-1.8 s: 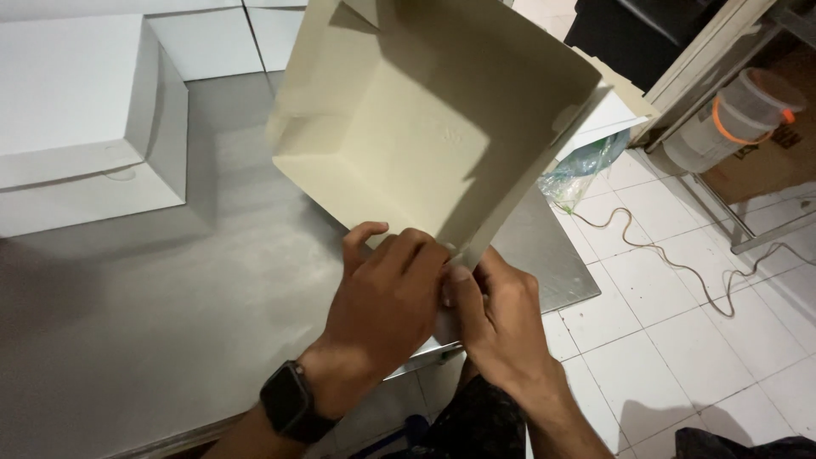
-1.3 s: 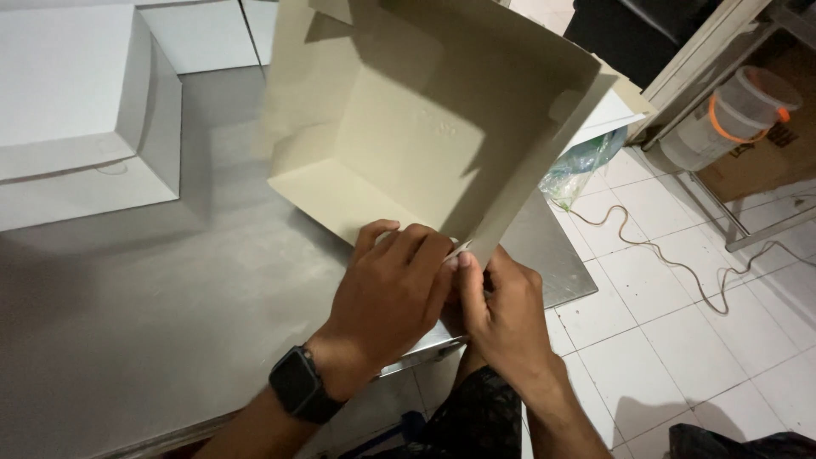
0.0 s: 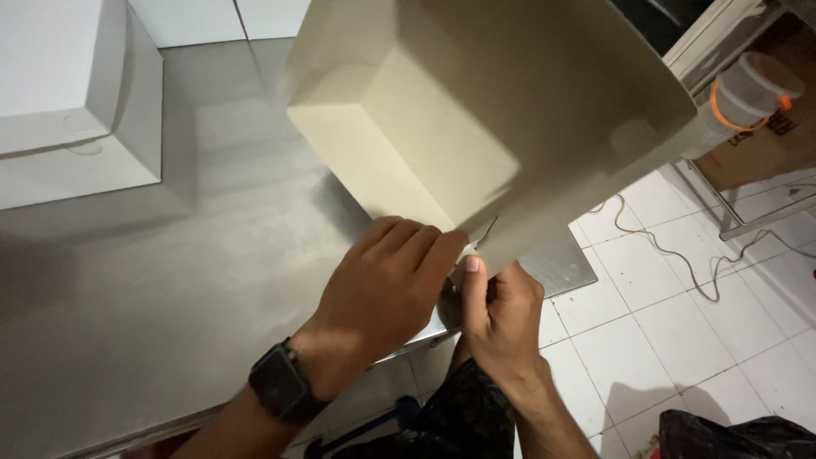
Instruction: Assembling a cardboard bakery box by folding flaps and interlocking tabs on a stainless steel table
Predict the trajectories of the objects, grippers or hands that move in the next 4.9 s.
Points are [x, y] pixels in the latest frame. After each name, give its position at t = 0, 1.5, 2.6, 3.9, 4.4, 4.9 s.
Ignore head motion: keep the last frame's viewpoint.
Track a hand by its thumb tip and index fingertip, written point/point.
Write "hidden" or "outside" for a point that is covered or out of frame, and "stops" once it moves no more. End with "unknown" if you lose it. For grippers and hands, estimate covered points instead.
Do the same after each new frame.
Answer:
brown and white foldable cardboard bakery box: [465, 128] [481, 155] [394, 213] [334, 119] [328, 93] [395, 91]
left hand: [450, 253]/[457, 247] [400, 216]/[406, 217] [374, 404]/[413, 422] [543, 221]/[542, 195] [521, 205]/[532, 187] [517, 188]/[517, 194]
right hand: [478, 260]/[480, 289] [482, 261]/[478, 290] [573, 249]/[567, 209] [485, 254]/[564, 172] [532, 214]/[547, 168] [518, 197]/[495, 220]

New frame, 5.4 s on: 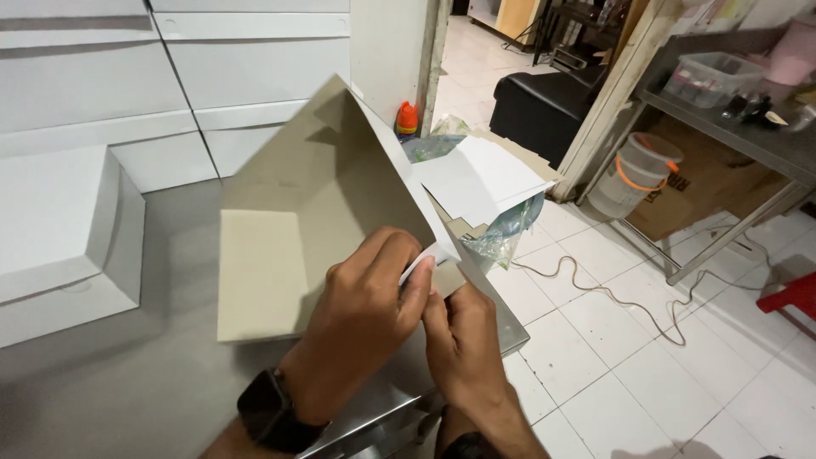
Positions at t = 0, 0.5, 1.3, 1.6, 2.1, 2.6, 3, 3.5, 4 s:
brown and white foldable cardboard bakery box: [344, 223] [337, 233] [318, 246] [310, 256] [303, 275] [297, 283] [286, 291] [306, 318] [325, 330]
left hand: [424, 256]/[408, 272] [435, 254]/[418, 279] [419, 252]/[401, 269] [410, 265]/[395, 281] [406, 266]/[381, 282] [405, 269]/[388, 283] [399, 267]/[390, 283] [423, 352]/[401, 370] [267, 415]/[231, 362]
right hand: [431, 286]/[435, 315] [438, 283]/[426, 308] [430, 285]/[427, 312] [424, 297]/[418, 321] [417, 304]/[404, 318] [420, 308]/[412, 323] [399, 358]/[387, 353] [422, 336]/[409, 311] [477, 360]/[432, 326]

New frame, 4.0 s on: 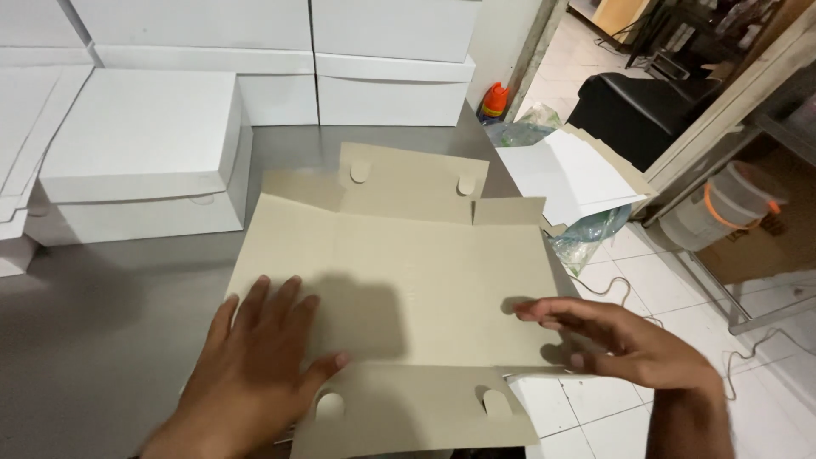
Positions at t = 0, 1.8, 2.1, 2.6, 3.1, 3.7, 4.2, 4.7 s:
brown and white foldable cardboard bakery box: [405, 293] [464, 250] [439, 242] [434, 238] [427, 243] [399, 222] [405, 224] [406, 231]
right hand: [569, 360]/[526, 315] [403, 376]/[431, 317] [420, 331]/[408, 267] [411, 206]/[424, 206] [394, 199]/[419, 198] [401, 191]/[424, 190] [403, 198]/[418, 203] [405, 196]/[424, 202]

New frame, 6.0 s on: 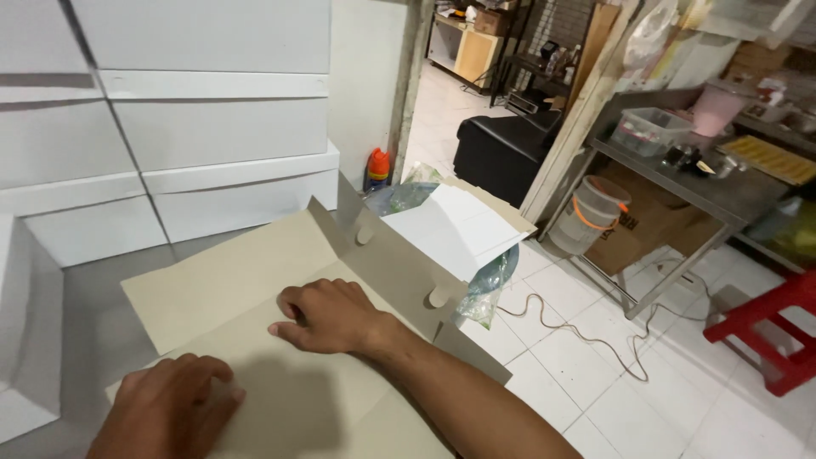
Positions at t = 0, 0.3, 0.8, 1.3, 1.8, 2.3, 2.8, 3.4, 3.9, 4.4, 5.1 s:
brown and white foldable cardboard bakery box: [312, 357] [313, 357] [320, 352] [323, 351] [326, 348] [302, 358] [293, 363] [304, 354] [310, 350] [312, 359] [309, 357]
left hand: [235, 395]/[228, 390] [232, 391]/[230, 381] [228, 385]/[209, 364] [227, 383]/[209, 364] [211, 366]/[197, 359] [162, 352]/[180, 355] [162, 352]/[172, 357] [154, 348]/[160, 346] [202, 378]/[195, 356] [200, 382]/[189, 357] [202, 383]/[206, 370]
right hand: [276, 330]/[304, 322] [275, 332]/[304, 325] [279, 331]/[301, 320] [281, 330]/[300, 320] [281, 331]/[302, 322] [276, 331]/[296, 323] [277, 333]/[300, 328] [289, 305]/[299, 310] [368, 438]/[366, 393] outside/[378, 435] outside/[403, 441]

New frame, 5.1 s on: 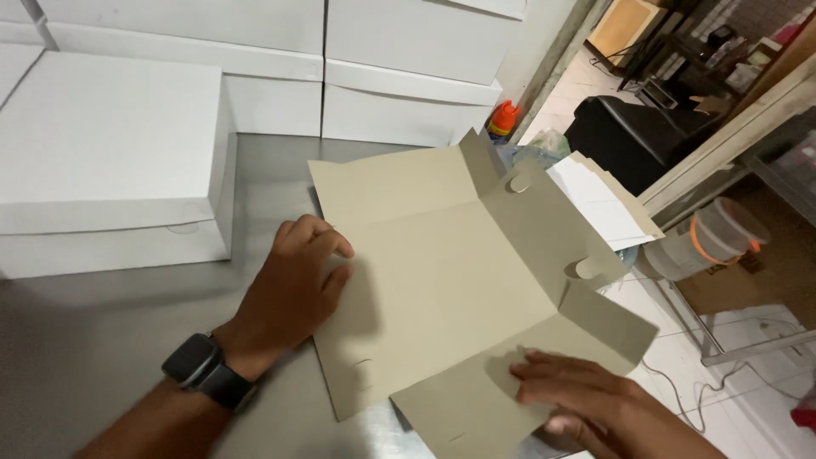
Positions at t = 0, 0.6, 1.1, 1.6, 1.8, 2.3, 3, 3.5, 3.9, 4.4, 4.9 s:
brown and white foldable cardboard bakery box: [446, 280] [445, 272] [447, 272] [480, 262] [497, 265] [514, 277] [430, 305] [420, 298] [403, 300] [411, 291] [403, 285]
left hand: [339, 270]/[346, 259] [344, 268]/[349, 268] [340, 272]/[352, 271] [383, 299]/[377, 284] [410, 344]/[394, 322] [428, 376]/[452, 367] [502, 437]/[492, 396] [545, 353]/[545, 350] [530, 343]/[500, 351] [535, 344]/[508, 349] [517, 332]/[503, 332]
right hand: [550, 423]/[521, 392] [557, 338]/[531, 329] [467, 407]/[484, 375] [564, 370]/[583, 379] [612, 384]/[640, 388] [637, 384]/[677, 385] [598, 368]/[611, 358] [588, 377]/[597, 344] [582, 447]/[582, 412] [579, 397]/[576, 394] [568, 355]/[565, 356]

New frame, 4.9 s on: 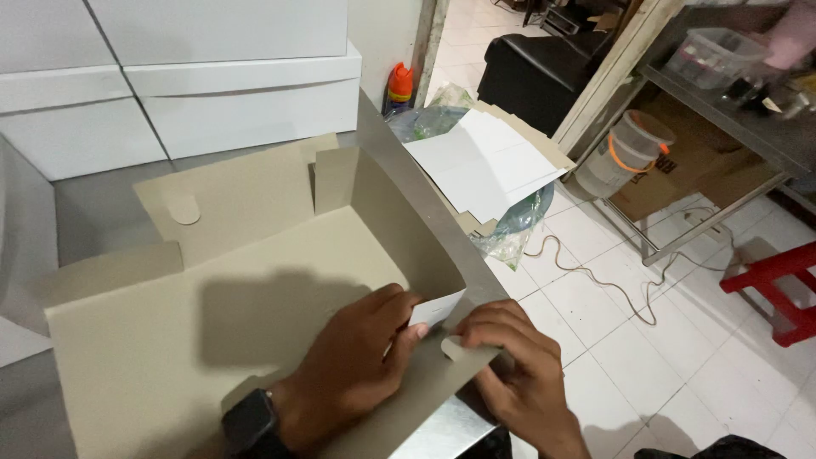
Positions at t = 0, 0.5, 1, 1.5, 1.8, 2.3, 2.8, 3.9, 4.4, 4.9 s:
brown and white foldable cardboard bakery box: [274, 319] [268, 319] [275, 318] [282, 320] [283, 317] [288, 316] [291, 315] [297, 317] [290, 317] [289, 319]
left hand: [419, 326]/[406, 330] [417, 319]/[399, 334] [419, 324]/[403, 344] [424, 336]/[424, 345] [423, 341]/[437, 345] [412, 338]/[457, 327] [421, 341]/[462, 335] [402, 348]/[465, 334] [425, 358]/[464, 338] [432, 370]/[468, 342]
right hand: [464, 342]/[462, 343] [456, 342]/[461, 343] [461, 351]/[475, 357] [456, 353]/[475, 356] [458, 348]/[475, 353] [460, 350]/[475, 357] [464, 353]/[478, 360] [468, 354]/[483, 353] stops

